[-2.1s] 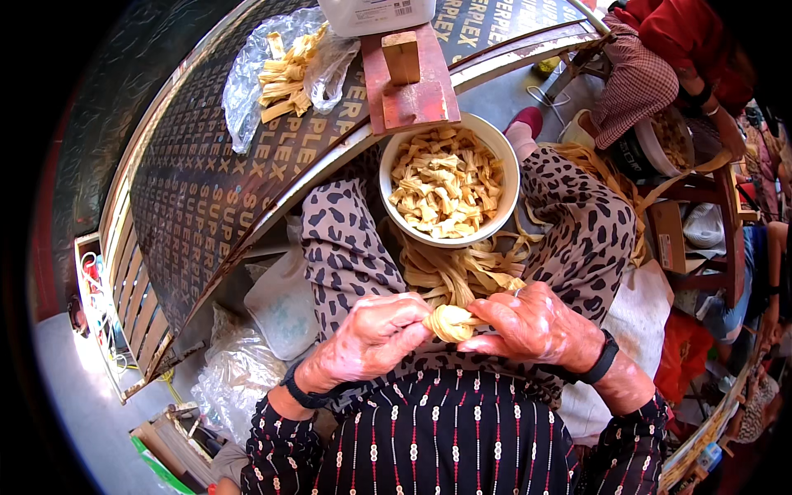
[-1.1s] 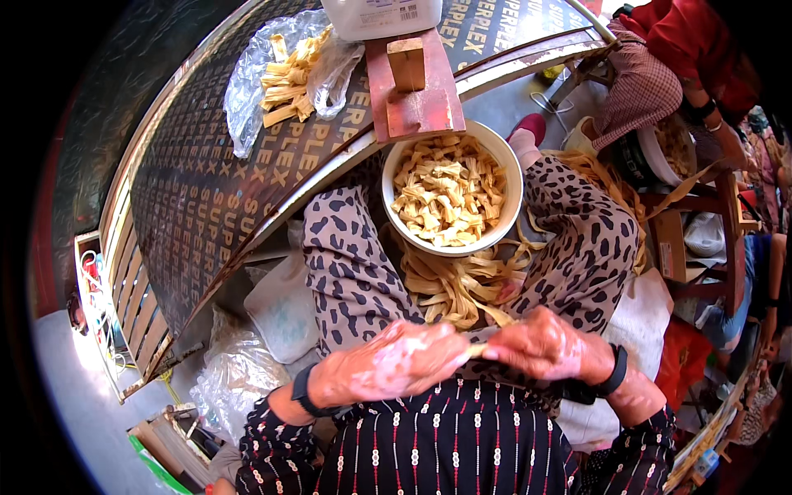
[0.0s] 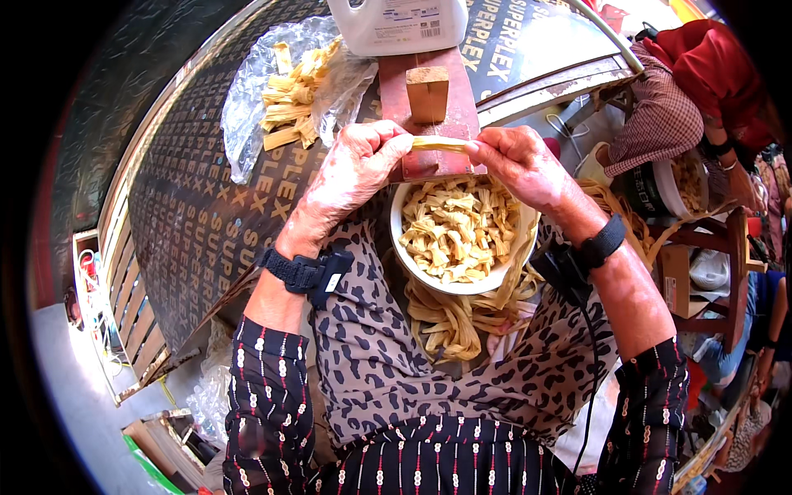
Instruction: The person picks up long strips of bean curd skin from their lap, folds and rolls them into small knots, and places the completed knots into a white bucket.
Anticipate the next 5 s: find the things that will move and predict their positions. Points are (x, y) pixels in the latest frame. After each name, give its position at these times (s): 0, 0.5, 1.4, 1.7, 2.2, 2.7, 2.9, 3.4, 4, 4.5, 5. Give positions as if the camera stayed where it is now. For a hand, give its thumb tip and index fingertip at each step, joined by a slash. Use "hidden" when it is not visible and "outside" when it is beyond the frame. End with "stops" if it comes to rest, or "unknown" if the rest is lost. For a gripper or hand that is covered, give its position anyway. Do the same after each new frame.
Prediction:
long yellow bean curd skin strip: (439, 145) (489, 230) (392, 358) (427, 384) (333, 379) (433, 345) (434, 343) (446, 342) (430, 360) (421, 370) (419, 408)
left hand: (413, 138)/(411, 151) (423, 208)/(422, 189) (350, 346)/(354, 337) (419, 396)/(420, 383) (239, 360)/(265, 380) (409, 367)/(430, 346) (427, 372)/(435, 350) (410, 375)/(427, 368) (410, 372)/(424, 342) (414, 384)/(428, 367) (412, 431)/(433, 417)
right hand: (468, 144)/(486, 160) (505, 236)/(514, 248) (428, 371)/(440, 365) (431, 389)/(448, 380) (399, 396)/(403, 382) (442, 367)/(442, 361) (439, 353)/(445, 364) (453, 349)/(437, 342) (433, 371)/(439, 370) (432, 380)/(439, 380) (436, 394)/(448, 398)

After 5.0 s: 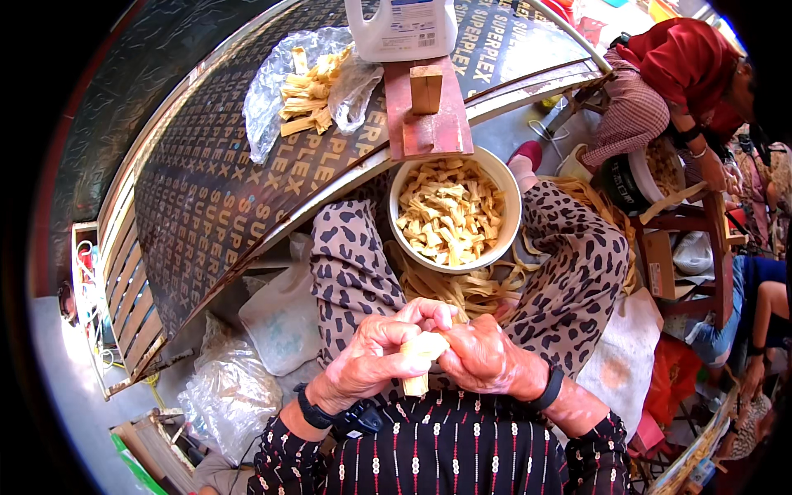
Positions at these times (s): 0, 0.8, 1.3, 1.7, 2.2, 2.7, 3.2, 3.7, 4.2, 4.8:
long yellow bean curd skin strip: (422, 353) (440, 353) (444, 346) (463, 342) (461, 350) (424, 293) (431, 139) (463, 148) (468, 271) (422, 325)
left hand: (417, 369)/(437, 357) (422, 353)/(418, 354) (420, 365)/(427, 326) (458, 355)/(466, 321) (456, 358)/(449, 351) (388, 277)/(387, 284) (408, 126)/(409, 137) (401, 132)/(400, 140) (426, 262)/(427, 225) (388, 318)/(395, 310)
right hand: (437, 345)/(449, 347) (464, 370)/(469, 330) (474, 354)/(483, 344) (475, 344)/(484, 337) (488, 353)/(494, 349) (460, 302)/(479, 306) (457, 140)/(469, 153) (471, 149)/(481, 161) (480, 280)/(487, 287) (450, 339)/(463, 335)

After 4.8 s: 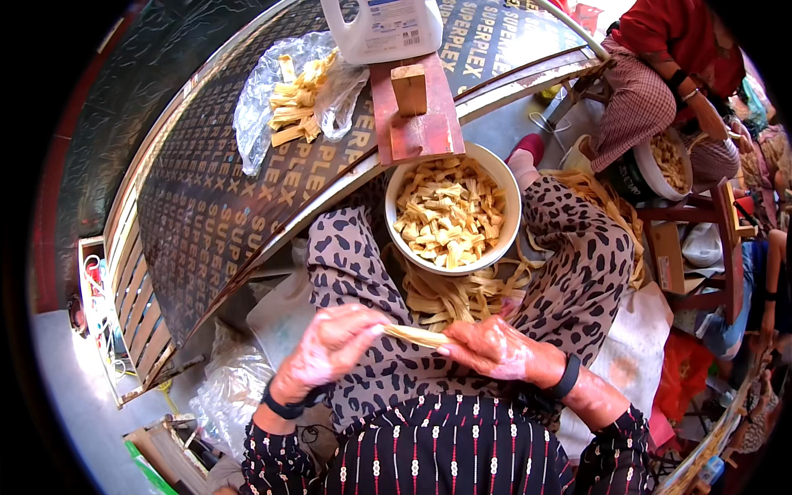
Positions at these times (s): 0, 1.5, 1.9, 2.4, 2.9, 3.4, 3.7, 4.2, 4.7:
long yellow bean curd skin strip: (416, 335) (422, 289) (418, 292) (427, 298) (418, 324) (420, 327) (414, 338) (417, 364) (428, 350)
left hand: (381, 329)/(388, 320) (403, 321)/(418, 295) (416, 315)/(420, 307) (418, 342)/(424, 324) (387, 332)/(401, 305) (418, 352)/(411, 309) (406, 350)/(412, 332) (410, 373)/(422, 370) (419, 350)/(440, 347)
right hand: (445, 349)/(458, 343) (431, 305)/(429, 310) (425, 304)/(432, 325) (435, 311)/(430, 333) (426, 337)/(428, 333) (423, 346)/(427, 344) (425, 347)/(429, 342) (428, 360)/(436, 354) (454, 349)/(458, 324)

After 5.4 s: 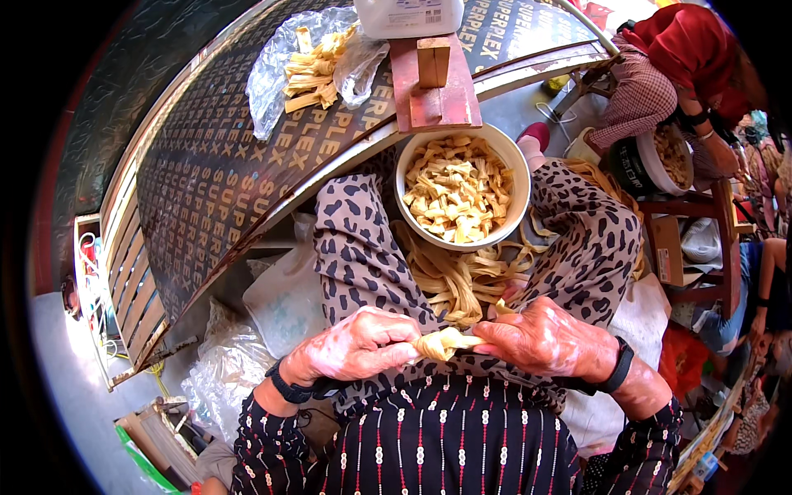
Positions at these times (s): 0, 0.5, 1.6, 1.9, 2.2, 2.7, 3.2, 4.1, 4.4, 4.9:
long yellow bean curd skin strip: (445, 343) (450, 318) (459, 323) (453, 315) (461, 317) (442, 137) (443, 100) (475, 255) (461, 308) (407, 272)
left hand: (416, 349)/(419, 350) (412, 329)/(446, 299) (423, 320)/(431, 311) (438, 335)/(440, 297) (430, 314)/(435, 305) (415, 124)/(417, 131) (423, 83)/(424, 95) (431, 235)/(432, 194) (448, 308)/(456, 290) (371, 264)/(378, 248)
right hand: (484, 344)/(499, 332) (486, 325)/(491, 323) (497, 326)/(501, 328) (493, 314)/(505, 325) (494, 311)/(506, 322) (473, 135)/(483, 158) (468, 100)/(479, 124) (492, 260)/(494, 272) (468, 309)/(473, 314) (439, 283)/(442, 291)

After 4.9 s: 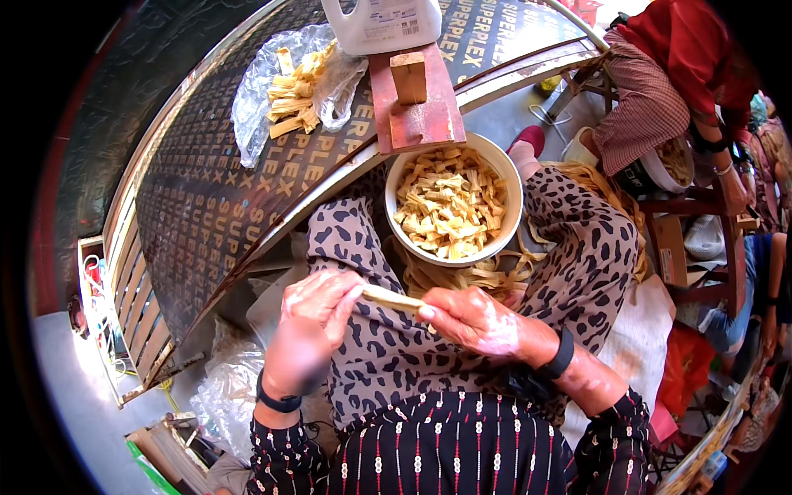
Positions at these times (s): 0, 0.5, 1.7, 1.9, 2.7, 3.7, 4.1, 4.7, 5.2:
long yellow bean curd skin strip: (392, 299) (423, 335) (419, 308) (425, 305) (418, 318) (401, 344) (405, 355) (431, 331) (441, 345)
left hand: (356, 293)/(362, 277) (405, 345)/(408, 319) (414, 332)/(428, 319) (423, 339)/(427, 328) (395, 307)/(394, 287) (387, 346)/(405, 338) (407, 366)/(405, 346) (421, 330)/(435, 326) (415, 348)/(415, 354)
right hand: (424, 310)/(430, 315) (434, 340)/(446, 339) (423, 320)/(426, 337) (426, 315)/(429, 337) (424, 324)/(416, 321) (411, 358)/(411, 351) (434, 361)/(441, 356) (460, 333)/(466, 309) (456, 367)/(465, 326)

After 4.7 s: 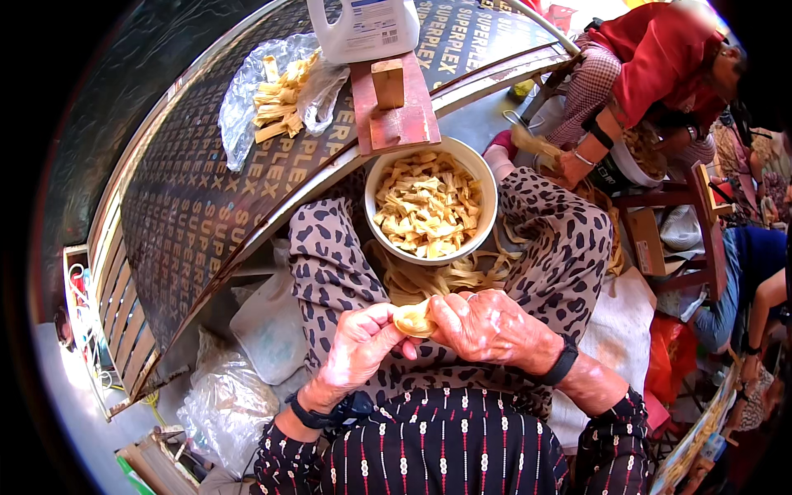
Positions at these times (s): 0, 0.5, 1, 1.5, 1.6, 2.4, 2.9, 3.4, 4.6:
long yellow bean curd skin strip: (413, 321) (424, 333) (410, 343) (417, 324) (426, 326) (423, 288) (442, 256) (428, 322) (322, 256)
left hand: (404, 318)/(417, 316) (398, 338)/(399, 344) (373, 348)/(372, 350) (407, 346)/(413, 292) (417, 346)/(428, 298) (364, 307)/(368, 307) (437, 336)/(433, 315) (395, 318)/(405, 287) (266, 237)/(286, 254)
right hand: (442, 322)/(446, 298) (440, 355)/(446, 313) (456, 342)/(455, 326) (450, 332)/(451, 327) (449, 332)/(450, 328) (486, 269)/(479, 268) (437, 301)/(435, 303) (448, 333)/(448, 329) (362, 272)/(376, 284)

